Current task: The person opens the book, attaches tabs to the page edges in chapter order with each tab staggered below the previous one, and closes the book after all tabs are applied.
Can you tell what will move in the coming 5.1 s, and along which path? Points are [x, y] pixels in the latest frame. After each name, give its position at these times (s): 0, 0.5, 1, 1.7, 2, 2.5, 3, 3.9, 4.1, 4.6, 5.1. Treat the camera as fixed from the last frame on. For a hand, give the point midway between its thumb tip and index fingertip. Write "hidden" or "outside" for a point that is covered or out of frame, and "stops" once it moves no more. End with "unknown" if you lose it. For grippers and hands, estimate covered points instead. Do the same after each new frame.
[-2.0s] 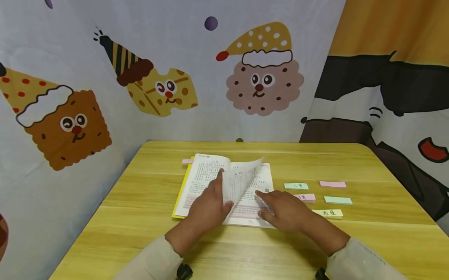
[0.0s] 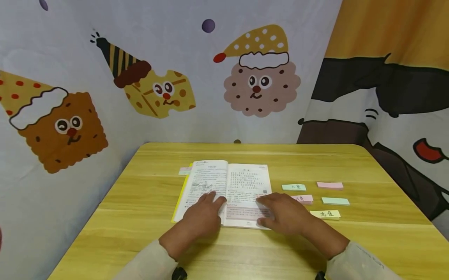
left hand: [222, 210] [228, 211] [229, 214] [230, 215] [231, 215] [231, 215] [228, 209] [217, 188] [215, 187] [220, 198] [223, 209]
right hand: [259, 211] [260, 217] [261, 218] [264, 218] [265, 214] [259, 208] [259, 203] [259, 223] stops

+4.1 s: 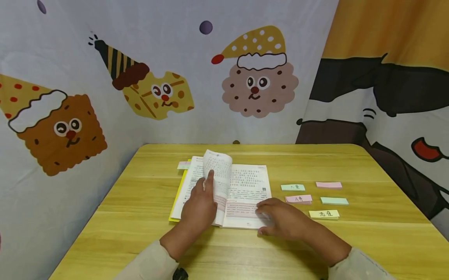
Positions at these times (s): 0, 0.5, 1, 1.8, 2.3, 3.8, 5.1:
left hand: [214, 189] [219, 199] [222, 210] [228, 212] [230, 217] [222, 194] [225, 202]

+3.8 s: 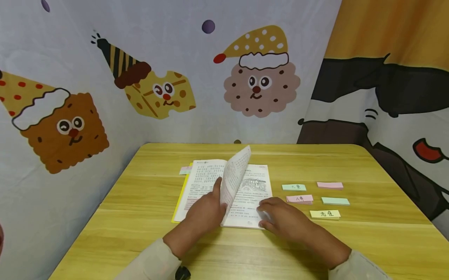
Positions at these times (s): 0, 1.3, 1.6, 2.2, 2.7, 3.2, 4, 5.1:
left hand: [223, 193] [226, 202] [225, 207] [230, 212] [233, 217] [232, 216] [231, 201] [220, 190]
right hand: [261, 218] [261, 218] [261, 218] [262, 221] [266, 215] [262, 209] [260, 218] [260, 221]

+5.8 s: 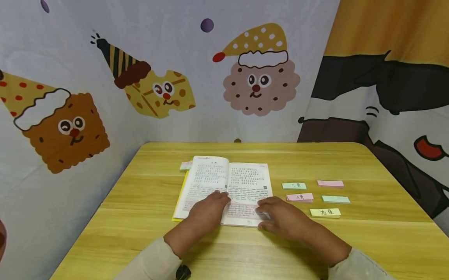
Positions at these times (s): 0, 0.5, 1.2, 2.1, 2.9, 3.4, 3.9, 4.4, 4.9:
left hand: [226, 205] [230, 209] [234, 216] [234, 204] [218, 184] [225, 195] [226, 206] [225, 208] [229, 209]
right hand: [260, 220] [260, 220] [261, 212] [261, 210] [261, 222] [261, 222] unknown

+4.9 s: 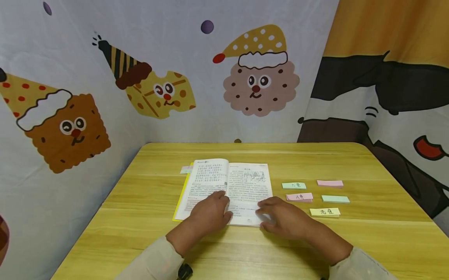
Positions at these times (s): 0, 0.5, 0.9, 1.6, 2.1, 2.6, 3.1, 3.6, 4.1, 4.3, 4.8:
left hand: [230, 209] [233, 215] [234, 214] [230, 199] [220, 191] [220, 189] [223, 196] [224, 205] [228, 210] stops
right hand: [261, 220] [263, 214] [259, 210] [259, 215] [260, 219] [261, 220] [261, 221] [261, 221] [262, 218] [265, 212] [277, 197]

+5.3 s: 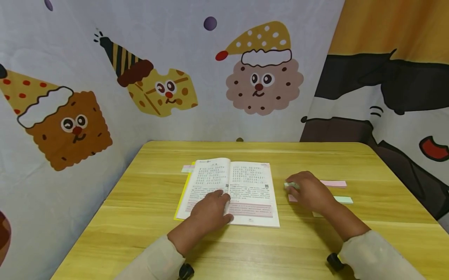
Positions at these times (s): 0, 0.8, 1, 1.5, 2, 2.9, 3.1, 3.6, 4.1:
green sticky tab with writing: [293, 185] [293, 185] [293, 185] [294, 184] [294, 184] [282, 178] [279, 178] [276, 176] [275, 175]
right hand: [290, 187] [295, 184] [295, 185] [294, 186] [295, 187] [281, 179] [279, 178] [275, 175] [272, 176]

